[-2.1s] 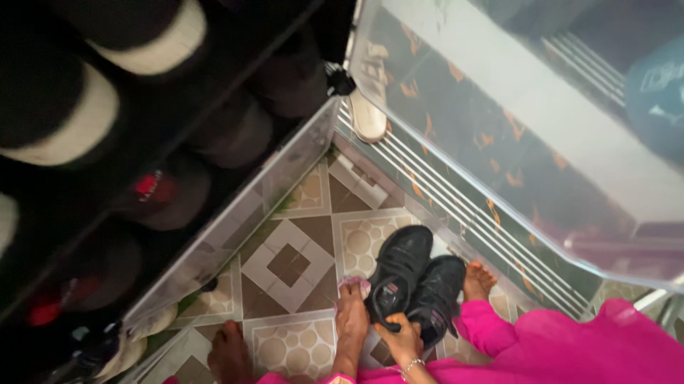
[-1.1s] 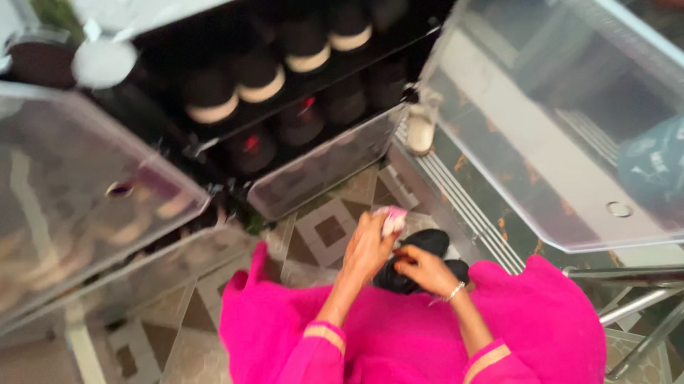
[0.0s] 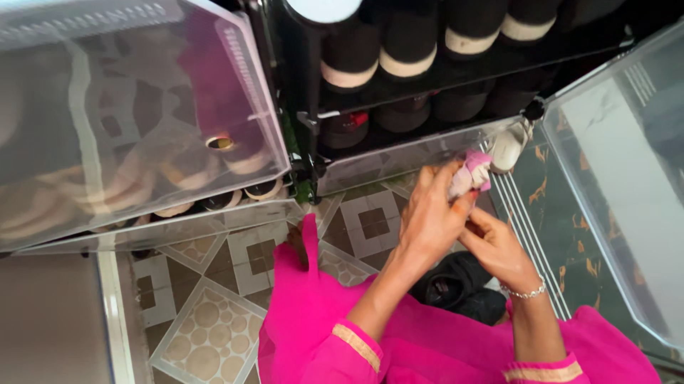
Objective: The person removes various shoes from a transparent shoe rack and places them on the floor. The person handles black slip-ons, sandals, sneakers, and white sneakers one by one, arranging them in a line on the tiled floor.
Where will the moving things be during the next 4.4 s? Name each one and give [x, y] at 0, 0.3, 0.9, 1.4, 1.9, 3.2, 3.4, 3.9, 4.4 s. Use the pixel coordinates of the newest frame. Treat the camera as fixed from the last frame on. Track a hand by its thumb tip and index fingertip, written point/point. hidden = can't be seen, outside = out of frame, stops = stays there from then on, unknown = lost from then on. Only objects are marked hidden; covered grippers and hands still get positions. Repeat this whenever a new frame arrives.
pink and white cloth: [471, 175] [471, 164] [503, 137] [489, 147] [423, 135] [433, 142] [435, 141] [443, 138] [474, 162]
left hand: [472, 193]/[459, 161] [471, 181]/[457, 151] [471, 164]/[456, 135] [438, 146]/[417, 121] [386, 138]/[362, 118] [390, 136]/[368, 115] [391, 134]/[369, 112] [393, 132]/[369, 109] [431, 157]/[411, 126]
right hand: [458, 230]/[449, 213] [460, 219]/[452, 206] [508, 148]/[502, 137] [418, 61]/outside [357, 78]/[353, 23] [351, 84]/[361, 36] [352, 82]/[362, 35] [358, 73]/[371, 21] [363, 82]/[374, 32]

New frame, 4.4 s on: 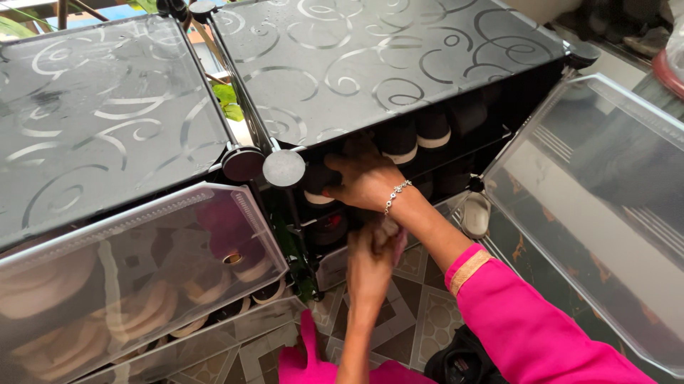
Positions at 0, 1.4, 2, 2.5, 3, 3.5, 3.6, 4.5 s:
pink and white cloth: [391, 237] [412, 347] stops
black slip-on with white sole: [318, 183] [318, 183] [293, 173] [295, 174] [303, 170] [300, 172] [297, 174] [296, 194]
left hand: [393, 238]/[374, 218] [355, 229]/[340, 211] [314, 195]/[304, 160] [317, 181]/[310, 159] [323, 180]/[314, 152] [327, 185]/[306, 161] [330, 186]/[292, 162] [312, 193]/[292, 191]
right hand: [327, 196]/[328, 165] [340, 176]/[333, 141] [321, 187]/[317, 153] [332, 182]/[328, 159] [338, 181]/[332, 160] [334, 187]/[330, 159] [333, 188]/[331, 159] [314, 187]/[303, 175]

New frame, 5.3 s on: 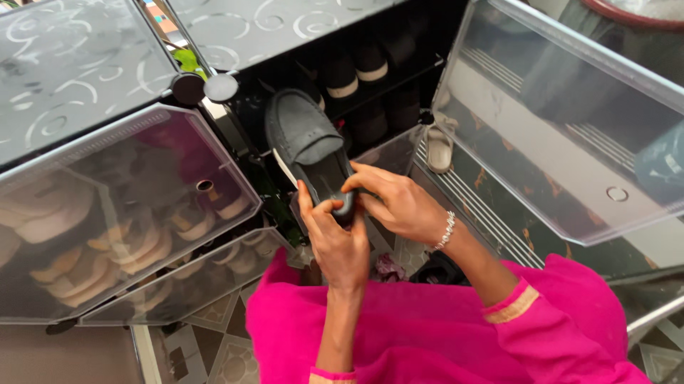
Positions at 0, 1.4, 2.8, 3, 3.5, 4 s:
black slip-on with white sole: [308, 149] [442, 254] [468, 251] stops
black slip-on with white sole: [305, 87] [305, 87] [305, 87] [305, 87] [347, 123] [343, 129]
left hand: [359, 203]/[337, 202] [427, 291]/[428, 274] [418, 224]/[419, 200] [374, 200]/[369, 174] [327, 152]/[312, 141] [323, 148]/[304, 144]
right hand: [362, 199]/[351, 184] [432, 286]/[444, 280] [416, 213]/[414, 199] [377, 181]/[376, 162] [339, 160]/[344, 120] [337, 165]/[334, 130]

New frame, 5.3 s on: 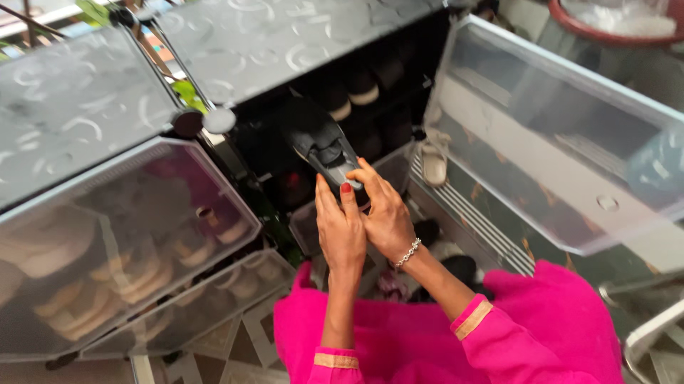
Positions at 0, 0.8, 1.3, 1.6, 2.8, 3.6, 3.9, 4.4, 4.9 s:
black strap sneaker: [454, 271] [454, 271] [454, 271] [454, 271] [472, 282] [478, 314] [476, 313] [476, 315] [481, 288]
black slip-on with white sole: [321, 144] [424, 238] [446, 274] [455, 282] [444, 274] [458, 293] [458, 290] [460, 285] [472, 283]
left hand: [345, 184]/[319, 173] [441, 269]/[418, 250] [452, 285]/[439, 270] [452, 290]/[445, 272] [434, 281]/[431, 267] [445, 294]/[443, 285] [442, 295]/[438, 284] [454, 291]/[443, 282] [460, 274]/[454, 265]
right hand: [350, 200]/[352, 172] [436, 288]/[446, 268] [442, 302]/[450, 290] [440, 304]/[450, 293] [472, 311]/[477, 291] [490, 347]/[497, 327] [489, 347]/[496, 324] [478, 337]/[495, 314] [476, 307]/[489, 284]

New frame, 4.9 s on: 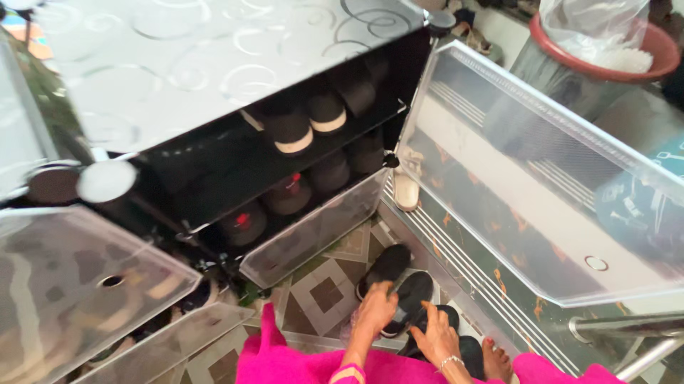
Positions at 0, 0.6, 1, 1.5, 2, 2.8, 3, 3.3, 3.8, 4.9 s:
black slip-on with white sole: [409, 300] [377, 278] stops
black slip-on with white sole: [287, 126] [287, 126] [273, 102] [265, 94] [250, 99] [250, 97] [248, 102] [267, 116] [305, 139] [377, 237]
left hand: [395, 294]/[389, 283] [327, 212]/[321, 194] [277, 133]/[267, 111] [266, 111]/[238, 83] [250, 110]/[219, 81] [275, 121]/[244, 116] [280, 129]/[246, 126] [294, 142]/[262, 134] [316, 162]/[292, 147] [356, 276]/[341, 245]
right hand: [412, 328]/[425, 302] [351, 221]/[358, 194] [287, 132]/[298, 91] [273, 116]/[270, 72] [261, 117]/[256, 81] [282, 140]/[285, 117] [287, 156]/[289, 129] [302, 175]/[303, 150] [332, 199]/[338, 153] [368, 306]/[385, 275]

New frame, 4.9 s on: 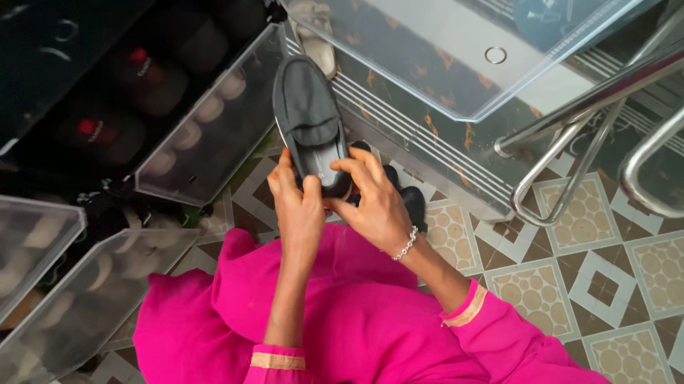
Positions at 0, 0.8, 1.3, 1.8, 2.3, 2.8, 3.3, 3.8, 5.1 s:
black slip-on with white sole: [311, 123] [347, 146] [407, 179] [444, 216] [439, 244] [437, 252] [431, 251] [427, 258] [427, 258]
left hand: [308, 177]/[284, 150] [343, 185]/[327, 168] [397, 218]/[383, 195] [440, 262]/[419, 232] [445, 282]/[416, 263] [442, 283]/[423, 273] [421, 251]/[418, 248] [254, 112]/[257, 99] outside
right hand: [328, 202]/[336, 165] [347, 206]/[356, 185] [400, 237]/[408, 219] [437, 271]/[448, 257] [444, 291]/[446, 282] [429, 286]/[430, 282] [436, 280]/[442, 270] [345, 170]/[347, 154] outside

